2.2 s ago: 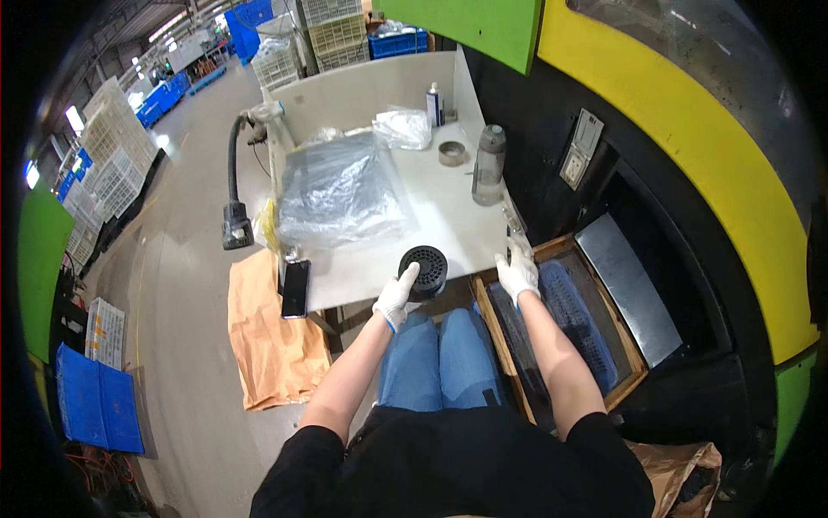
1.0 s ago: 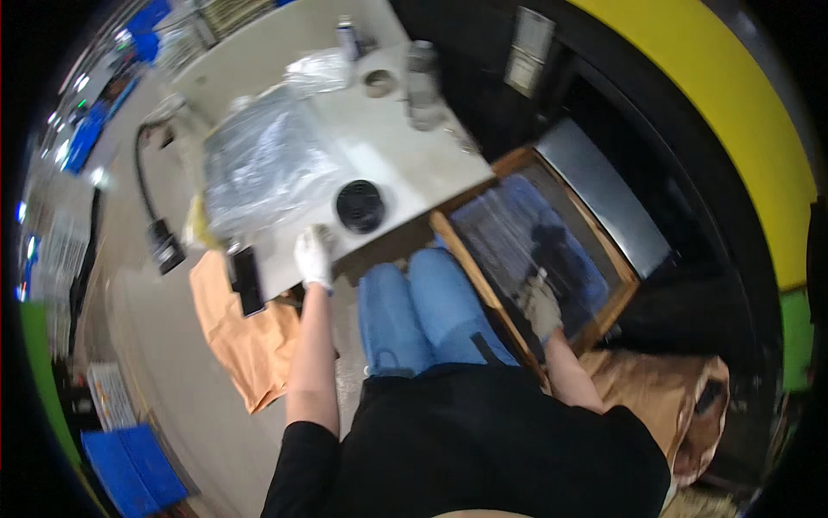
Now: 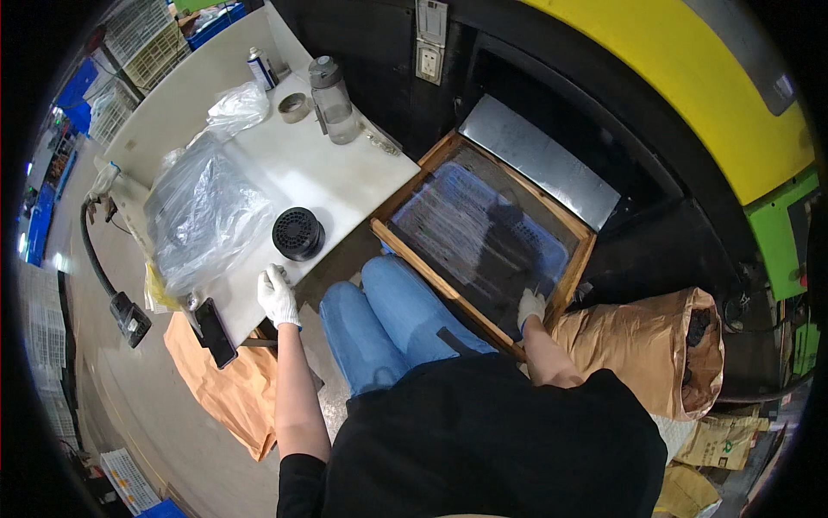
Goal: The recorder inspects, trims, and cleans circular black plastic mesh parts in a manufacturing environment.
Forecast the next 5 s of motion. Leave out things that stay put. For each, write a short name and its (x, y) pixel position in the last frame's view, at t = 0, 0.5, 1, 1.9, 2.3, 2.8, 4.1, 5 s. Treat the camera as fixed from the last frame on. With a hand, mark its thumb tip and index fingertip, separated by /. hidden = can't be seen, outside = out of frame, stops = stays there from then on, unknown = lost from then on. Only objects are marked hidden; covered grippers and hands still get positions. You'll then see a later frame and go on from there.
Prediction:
thin trimming knife: (509, 264) (518, 274) (550, 284) hidden hidden hidden hidden (419, 253)
left hand: (270, 265)/(281, 271) (270, 265)/(280, 271) (270, 266)/(280, 272) (270, 267)/(279, 272) (269, 269)/(277, 273) (279, 317)/(288, 316) (316, 321)/(323, 319) (358, 275)/(371, 264)
right hand: (527, 290)/(531, 293) (510, 275)/(511, 283) (545, 281)/(535, 281) (559, 266)/(549, 276) (532, 264)/(524, 275) (510, 283)/(533, 262) (451, 238)/(476, 221) (408, 284)/(403, 279)

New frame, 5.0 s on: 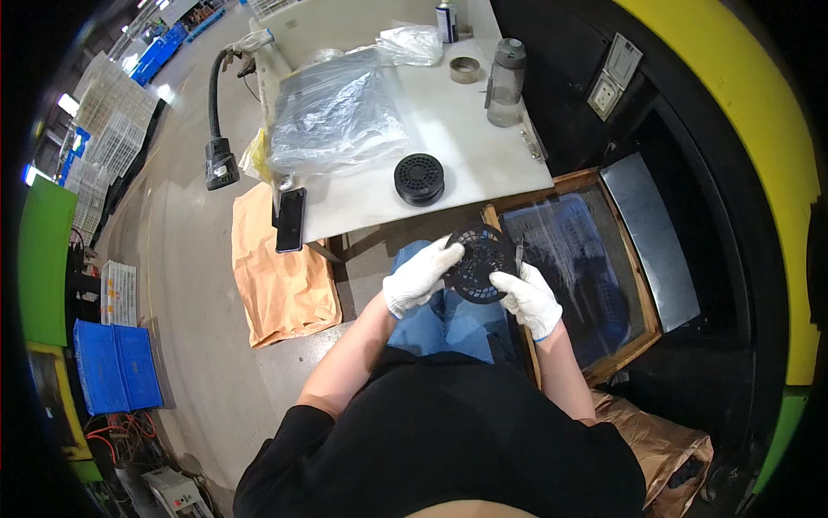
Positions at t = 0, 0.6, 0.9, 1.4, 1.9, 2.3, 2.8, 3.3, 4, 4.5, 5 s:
thin trimming knife: (519, 256) (526, 252) (531, 249) (539, 243) (517, 242) (500, 241) hidden hidden hidden hidden hidden
black round mesh disc: (476, 263) (426, 207) (396, 203) (407, 210) (434, 222) (416, 217) (405, 219) (369, 226) (405, 287) (444, 276) (458, 305)
black round mesh disc: (484, 269) (484, 232) (448, 226) (453, 233) (458, 273) (458, 275) (442, 271) (416, 209) hidden hidden hidden
left hand: (457, 244)/(472, 242) (410, 221)/(437, 204) (410, 234)/(416, 206) (412, 236)/(424, 213) (431, 240)/(436, 231) (431, 246)/(446, 246) (420, 238)/(436, 245) (373, 242)/(384, 244) (403, 239)/(410, 229) (442, 231)/(456, 231) (457, 253)/(473, 237)
right hand: (494, 278)/(492, 271) (507, 261)/(506, 248) (506, 237)/(503, 223) (513, 228)/(489, 239) (472, 249)/(478, 241) (465, 242)/(456, 251) (437, 248)/(441, 252) (429, 195)/(433, 194) (392, 263)/(408, 255) (454, 243)/(449, 242) (464, 255)/(457, 259)

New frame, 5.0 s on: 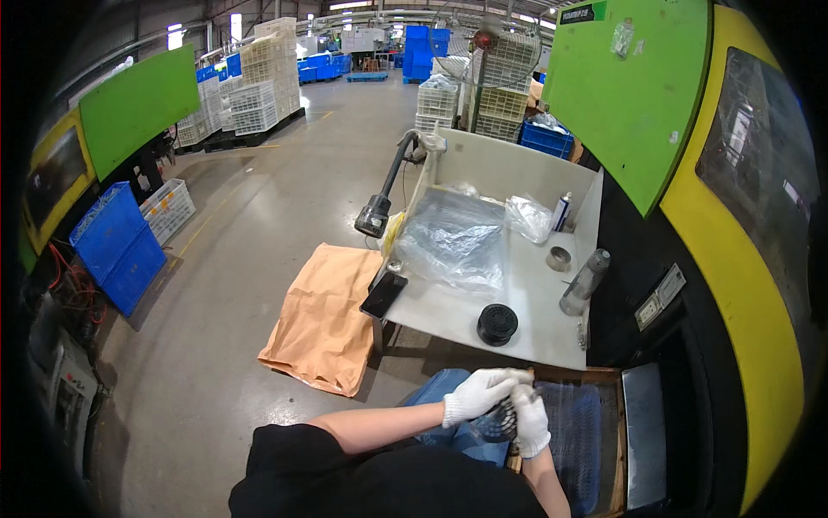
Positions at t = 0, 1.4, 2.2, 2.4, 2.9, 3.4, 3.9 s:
stack of black round mesh parts: (497, 324) (498, 329) (506, 360) (507, 359) (501, 342) (478, 335) (467, 332)
left hand: (516, 380)/(528, 375) (500, 314)/(495, 302) (427, 268)/(419, 278) (441, 236)/(443, 244) (459, 256)/(462, 254) (497, 263)/(496, 257) (466, 265)/(474, 254)
right hand: (516, 385)/(507, 387) (530, 338)/(542, 332) (518, 357)/(518, 350) (520, 356)/(519, 349) (511, 339)/(503, 334) (485, 330)/(479, 328) (474, 326)/(472, 321)

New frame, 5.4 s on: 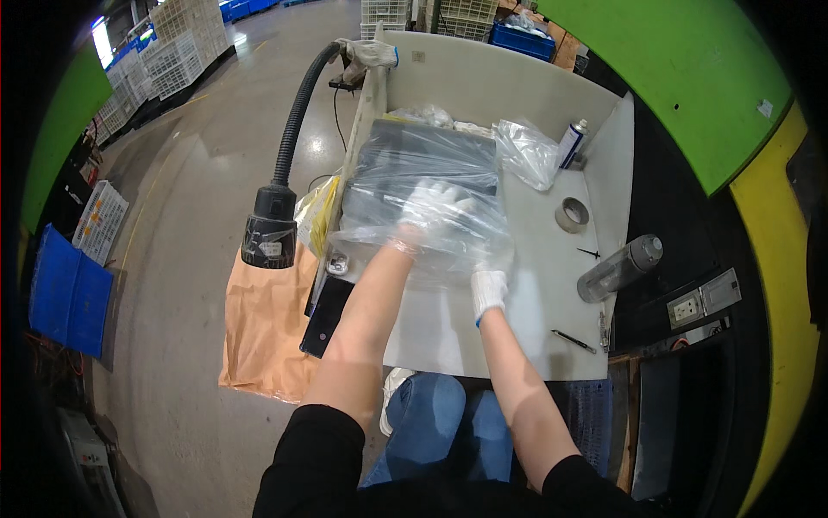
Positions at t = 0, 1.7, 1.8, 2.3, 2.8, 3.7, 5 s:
left hand: (461, 234)/(470, 206) (460, 232)/(473, 210) (463, 236)/(473, 211) (445, 256)/(445, 235) (442, 307)/(434, 279) (346, 205)/(350, 208) (404, 225)/(407, 237)
right hand: (473, 252)/(495, 248) (486, 289)/(484, 282) (486, 290)/(484, 283) (474, 299)/(480, 283) (527, 328)/(530, 311) (560, 350)/(566, 340) (559, 350)/(565, 340)

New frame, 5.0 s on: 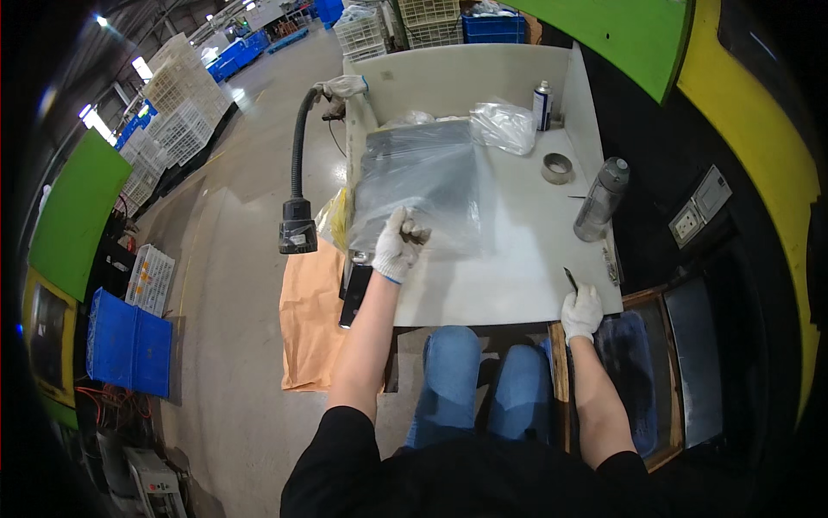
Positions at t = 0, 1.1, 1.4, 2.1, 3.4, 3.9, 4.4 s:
thin trimming knife: (572, 282) (570, 282) (571, 280) (570, 281) (569, 279) (609, 364) (631, 432)
left hand: (403, 210)/(408, 219) (412, 292)/(413, 291) (427, 253)/(436, 253) (445, 227)/(447, 229) (364, 220)/(371, 217) (390, 253)/(399, 241) (390, 208)/(386, 211)
right hand: (575, 294)/(579, 284) (574, 296)/(578, 286) (574, 294)/(579, 285) (573, 294)/(578, 286) (570, 288)/(577, 284) (629, 376)/(630, 367) (622, 428)/(616, 433)

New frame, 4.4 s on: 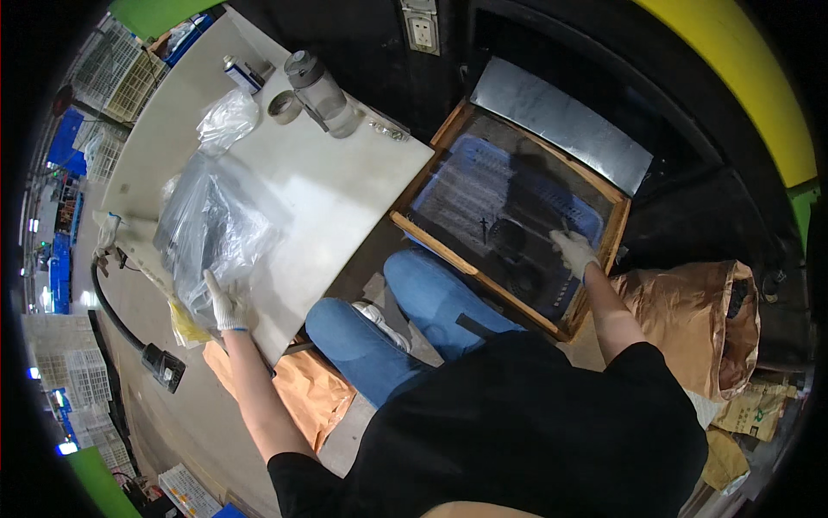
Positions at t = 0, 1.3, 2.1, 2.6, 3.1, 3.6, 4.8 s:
thin trimming knife: (564, 229) (464, 212) (439, 201) (432, 239) (479, 202) hidden (372, 242)
black round mesh disc: hidden (467, 277) (401, 265) (366, 267) (354, 254) (365, 249) (303, 260)
black round mesh disc: hidden (412, 202) (415, 186) (400, 277) (394, 250) (404, 255) (379, 300)
left hand: (207, 275)/(214, 275) (429, 261)/(432, 228) (397, 263)/(402, 248) (348, 257)/(361, 240) (328, 259)/(342, 238) (334, 262)/(352, 238) (325, 274)/(360, 280)
right hand: (552, 233)/(554, 240) (454, 226)/(434, 233) (426, 211)/(418, 223) (427, 265)/(440, 273) (474, 206)/(474, 187) (426, 208)/(428, 223) (357, 267)/(356, 281)

